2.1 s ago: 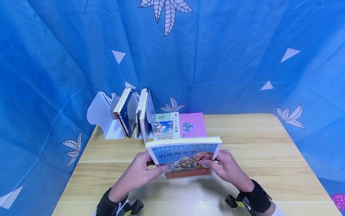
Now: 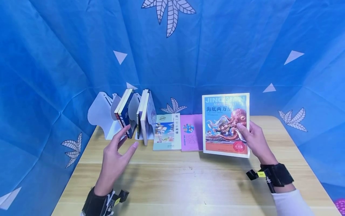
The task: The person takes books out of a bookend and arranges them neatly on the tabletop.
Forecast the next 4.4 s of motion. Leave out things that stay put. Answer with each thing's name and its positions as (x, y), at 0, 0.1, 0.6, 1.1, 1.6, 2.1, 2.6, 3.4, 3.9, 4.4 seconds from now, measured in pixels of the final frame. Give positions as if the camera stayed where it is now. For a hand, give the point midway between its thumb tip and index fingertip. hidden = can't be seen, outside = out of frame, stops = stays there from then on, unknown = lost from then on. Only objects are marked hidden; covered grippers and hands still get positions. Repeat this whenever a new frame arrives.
light blue book with octopus cover: (226, 126) (227, 125) (230, 125) (232, 127) (230, 128) (227, 131) (225, 132) (226, 134) stops
right hand: (235, 122) (236, 121) (238, 119) (238, 121) (235, 122) (231, 126) (230, 131) (233, 134) (233, 135) (237, 137)

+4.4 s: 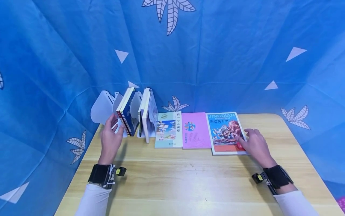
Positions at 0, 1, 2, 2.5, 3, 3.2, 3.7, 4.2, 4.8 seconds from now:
red book: (123, 112) (122, 112) (122, 111) (122, 111) (120, 114) (118, 116) (114, 124) (110, 134) (119, 141)
left hand: (113, 119) (115, 117) (118, 117) (119, 118) (117, 121) (114, 123) (108, 131) (99, 142) (107, 151)
right hand: (238, 135) (234, 149) (233, 154) (236, 157) (236, 158) (235, 158) (234, 158) (232, 157) (229, 156)

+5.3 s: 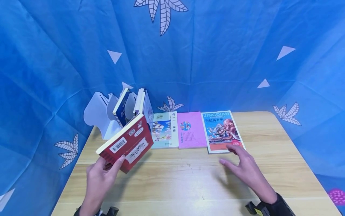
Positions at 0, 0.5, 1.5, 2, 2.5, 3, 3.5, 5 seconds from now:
red book: (128, 145) (145, 148) (180, 163) (187, 166) (189, 165) (189, 166) (189, 164) (227, 136)
left hand: (116, 154) (131, 154) (164, 166) (170, 170) (173, 169) (173, 167) (174, 163) (152, 151)
right hand: (220, 152) (214, 152) (202, 158) (197, 162) (198, 164) (200, 165) (202, 164) (235, 142)

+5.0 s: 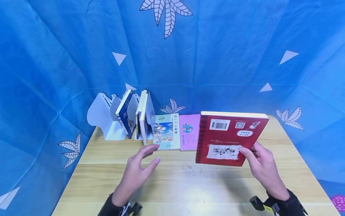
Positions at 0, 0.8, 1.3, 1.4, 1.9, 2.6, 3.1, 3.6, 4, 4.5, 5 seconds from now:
red book: (229, 139) (245, 130) (252, 126) (253, 126) (255, 125) (257, 125) (259, 125) stops
left hand: (154, 152) (147, 150) (144, 149) (144, 150) (140, 148) (136, 146) (135, 143) (130, 138) (126, 134) (120, 130) (114, 127)
right hand: (237, 145) (255, 136) (262, 131) (263, 130) (267, 128) (270, 127) (271, 127) (271, 127) (272, 127) (275, 125) (274, 123)

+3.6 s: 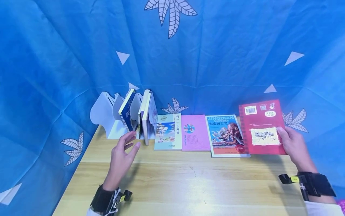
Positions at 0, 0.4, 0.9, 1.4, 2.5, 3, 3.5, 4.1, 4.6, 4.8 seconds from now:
red book: (264, 128) (264, 129) (265, 129) (263, 129) (259, 128) (259, 129) (259, 130) (258, 132) stops
left hand: (132, 137) (128, 133) (123, 129) (116, 126) (117, 118) (118, 117) (121, 116) stops
right hand: (275, 129) (275, 128) (279, 127) (277, 125) (270, 123) (269, 124) (269, 129) (267, 134) stops

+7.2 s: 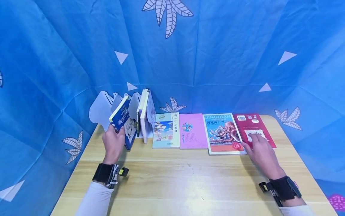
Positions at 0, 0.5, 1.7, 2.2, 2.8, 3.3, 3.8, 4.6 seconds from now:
dark blue book: (124, 121) (121, 128) (122, 149) (136, 151) (156, 153) (164, 157) (175, 160) (185, 163)
left hand: (116, 124) (112, 132) (110, 153) (124, 153) (144, 154) (153, 157) (161, 159) (171, 160)
right hand: (243, 140) (237, 142) (224, 143) (220, 146) (211, 149) (205, 151) (198, 154) (192, 158)

